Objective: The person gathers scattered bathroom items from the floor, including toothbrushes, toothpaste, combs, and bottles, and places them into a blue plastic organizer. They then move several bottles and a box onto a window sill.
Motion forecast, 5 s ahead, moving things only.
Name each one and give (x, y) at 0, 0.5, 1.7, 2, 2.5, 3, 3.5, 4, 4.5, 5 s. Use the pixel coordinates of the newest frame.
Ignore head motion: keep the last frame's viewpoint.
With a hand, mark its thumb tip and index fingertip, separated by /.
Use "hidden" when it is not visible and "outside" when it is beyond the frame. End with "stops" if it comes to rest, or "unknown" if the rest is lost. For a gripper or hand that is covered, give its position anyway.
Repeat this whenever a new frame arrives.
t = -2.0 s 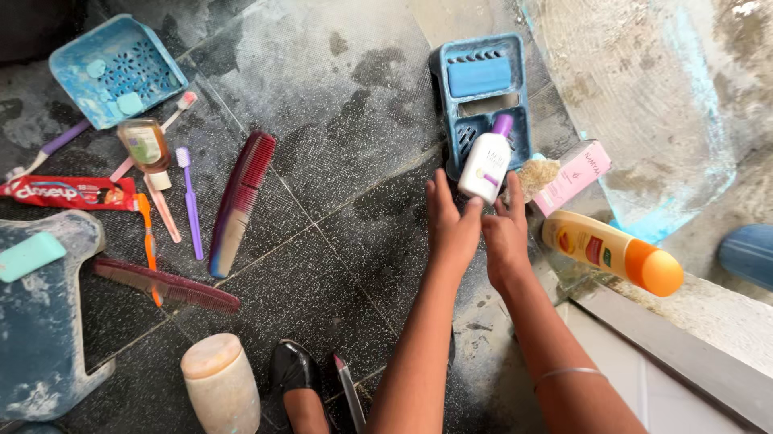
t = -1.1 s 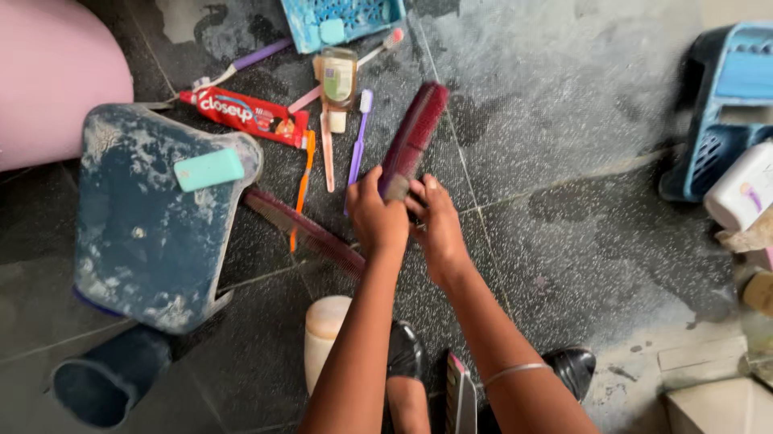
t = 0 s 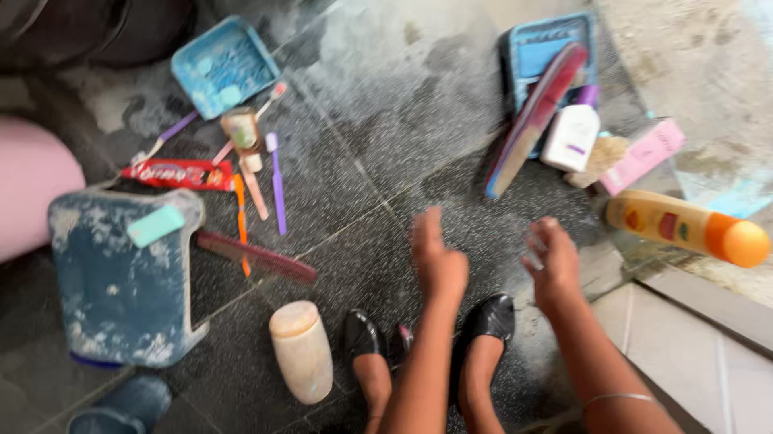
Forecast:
beige plastic bottle: (301, 351) (320, 322) (348, 361) (344, 365) (348, 352) (358, 316) (453, 256) (533, 232) (530, 221) (501, 267)
left hand: (446, 251)/(433, 206) (283, 279)/(274, 273) (306, 371)/(307, 358) (294, 385)/(296, 371) (279, 391)/(286, 368) (282, 372)/(284, 346) (395, 323)/(389, 293) (499, 312)/(487, 277) (515, 340)/(497, 301) (503, 386)/(467, 348)
right hand: (550, 223)/(542, 221) (351, 279)/(360, 274) (335, 355)/(353, 323) (321, 366)/(339, 333) (313, 376)/(334, 333) (311, 368)/(340, 318) (454, 324)/(462, 294) (553, 305)/(571, 283) (562, 313)/(588, 279) (539, 378)/(557, 330)

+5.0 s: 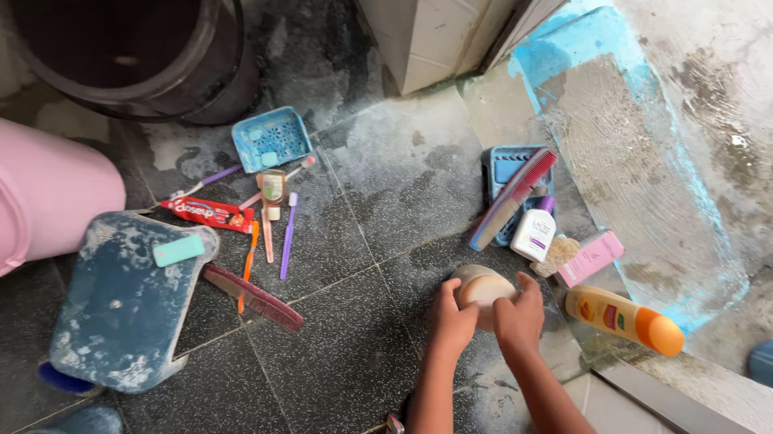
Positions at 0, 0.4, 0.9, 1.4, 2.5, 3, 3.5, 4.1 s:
beige plastic bottle: (483, 295) (490, 276) stops
red Closeup toothpaste tube: (209, 213) (209, 213) (209, 213) (209, 213) (239, 133) (276, 134) (286, 145) (291, 160)
small amber Dettol bottle: (273, 190) (273, 190) (273, 190) (273, 190) (316, 155) (344, 161) (340, 165) (362, 181)
left hand: (480, 303)/(459, 278) (390, 226)/(363, 200) (324, 152)/(309, 115) (327, 145)/(323, 118) (307, 144)/(268, 120) (298, 150)/(287, 141) (289, 152)/(283, 152) (288, 172)/(290, 166)
right hand: (507, 300)/(525, 274) (456, 217)/(467, 184) (333, 165)/(340, 118) (328, 166)/(331, 118) (306, 142)/(292, 110) (298, 140)/(300, 118) (295, 148)/(304, 123) (306, 185)/(325, 150)

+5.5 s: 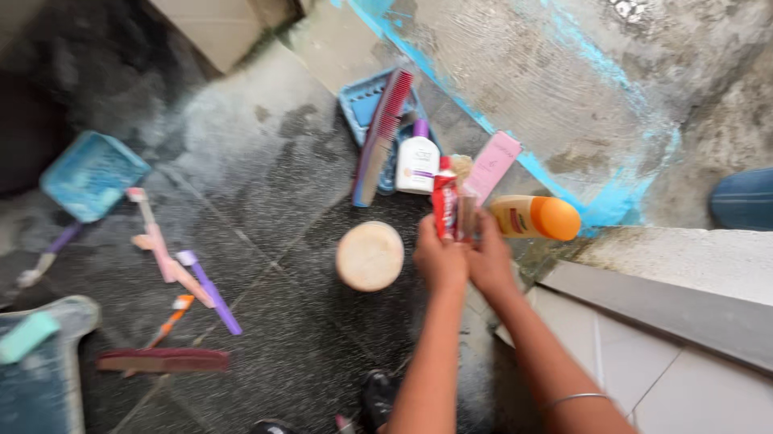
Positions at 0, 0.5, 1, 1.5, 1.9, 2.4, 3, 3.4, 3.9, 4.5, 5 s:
red Closeup toothpaste tube: (446, 203) (438, 199) (428, 241) (417, 288) stops
small amber Dettol bottle: (469, 217) (454, 213) hidden hidden hidden hidden hidden hidden (440, 309) stops
orange toothbrush: (163, 328) (163, 328) (163, 328) (163, 328) (279, 267) (262, 255) (269, 239) (284, 240) (273, 254) (257, 281) (307, 250)
purple toothbrush: (210, 292) (210, 292) (210, 292) (210, 292) (289, 250) (297, 260) (271, 236) (286, 240) (276, 253) (263, 277) (317, 247)
peach toothbrush: (175, 270) (175, 270) (175, 270) (175, 270) (175, 270) (175, 270) (239, 238) (255, 237) (241, 255) (234, 280) (298, 242)
pink and white toothbrush: (152, 234) (152, 234) (152, 234) (152, 234) (152, 234) (152, 234) (232, 222) (249, 225) (236, 260) (241, 298) (227, 328)
left hand: (444, 235)/(437, 214) (451, 219)/(425, 203) (268, 232)/(220, 209) (227, 302)/(215, 288) (247, 279)/(250, 276) (244, 269)/(237, 265) (247, 256)/(244, 252) (253, 263)/(252, 254) (225, 295)/(244, 272) (205, 340)/(224, 314) (260, 319)/(272, 289)
right hand: (452, 242)/(472, 208) (454, 222)/(471, 195) (323, 187)/(338, 150) (266, 251)/(276, 230) (279, 249)/(289, 240) (281, 258)/(288, 250) (264, 258)/(263, 250) (262, 266)/(261, 257) (237, 289)/(236, 283) (229, 337)/(217, 342) (276, 316)/(246, 329)

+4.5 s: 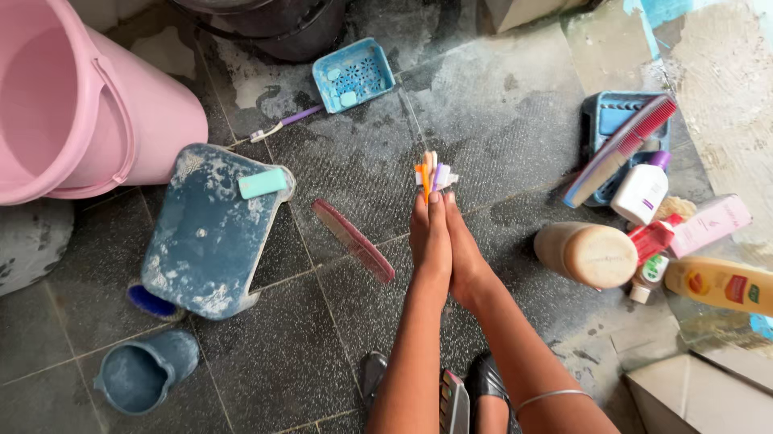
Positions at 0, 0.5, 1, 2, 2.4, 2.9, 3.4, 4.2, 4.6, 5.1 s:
orange toothbrush: (425, 184) (514, 168) (632, 178) (581, 231) stops
purple toothbrush: (438, 181) (526, 165) (630, 181) (566, 258) stops
peach toothbrush: (429, 168) (532, 150) (657, 164) (599, 185) (584, 191) stops
pink and white toothbrush: (444, 182) (407, 209) (407, 209) (407, 209) (407, 209) (415, 165) (420, 168) (412, 183) (476, 184) (650, 170)
left hand: (435, 195)/(429, 189) (542, 181)/(519, 172) (695, 193)/(659, 188) (632, 191)/(619, 185) (504, 180)/(491, 166) (409, 175)/(407, 161) (418, 174)/(418, 170) (413, 190)/(410, 176) (477, 197)/(473, 184) (633, 194)/(631, 175)
right hand: (453, 203)/(421, 209) (564, 183)/(509, 191) (763, 203)/(660, 189) (692, 176)/(620, 176) (517, 149)/(492, 157) (445, 143)/(454, 147) (452, 153)/(451, 150) (418, 176)/(415, 168) (486, 186)/(482, 172) (684, 171)/(656, 161)

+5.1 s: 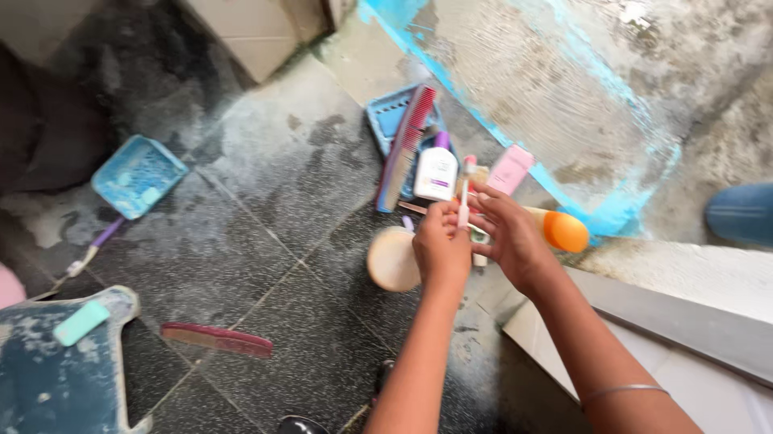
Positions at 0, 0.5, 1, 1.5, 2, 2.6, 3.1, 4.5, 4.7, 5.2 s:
pink and white toothbrush: (464, 203) (466, 227) (469, 250) stops
maroon comb: (216, 339) (216, 339) (216, 339) (287, 237) (300, 235) (298, 230) (287, 228) (476, 200) (450, 202) (450, 202)
left hand: (464, 224)/(457, 206) (481, 194)/(466, 184) (250, 272)/(241, 263) (262, 238)/(241, 219) (277, 228)/(256, 214) (276, 257)/(265, 248) (260, 256)/(254, 248) (436, 196)/(418, 182) (385, 209)/(372, 197) (224, 246)/(206, 234)
right hand: (485, 200)/(475, 186) (495, 174)/(481, 162) (313, 248)/(316, 246) (334, 250)/(344, 249) (341, 241)/(352, 240) (339, 206)/(337, 203) (331, 201)/(327, 199) (557, 218)/(555, 215) (527, 210)/(527, 203) (301, 200)/(311, 181)

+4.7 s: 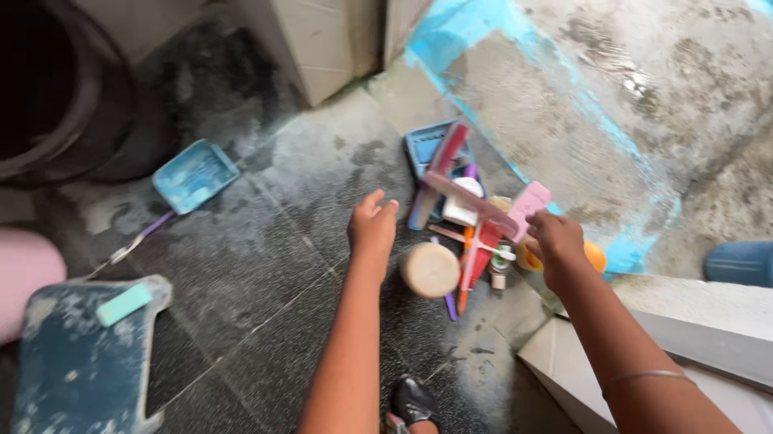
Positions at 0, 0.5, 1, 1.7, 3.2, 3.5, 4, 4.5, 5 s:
purple and white toothbrush: (141, 236) (141, 236) (141, 236) (213, 181) (280, 176) (405, 178) (457, 166) (432, 207) (432, 207)
light blue perforated soap tray: (196, 176) (196, 176) (196, 176) (233, 157) (393, 144) (523, 194) (497, 191) (489, 236) (452, 322)
left hand: (395, 201)/(381, 190) (225, 220)/(207, 208) (249, 202)/(224, 196) (246, 180)/(242, 184) (309, 194)/(288, 179) (419, 193)/(400, 176) (472, 203)/(453, 173) (486, 224)/(465, 195) (337, 267)/(309, 236)
right hand: (530, 221)/(529, 217) (312, 182)/(323, 167) (304, 173)/(314, 155) (301, 144)/(304, 141) (460, 176)/(465, 167) (552, 237)/(558, 234) (518, 231)/(518, 226) (514, 226)/(515, 214) (438, 243)/(432, 237)

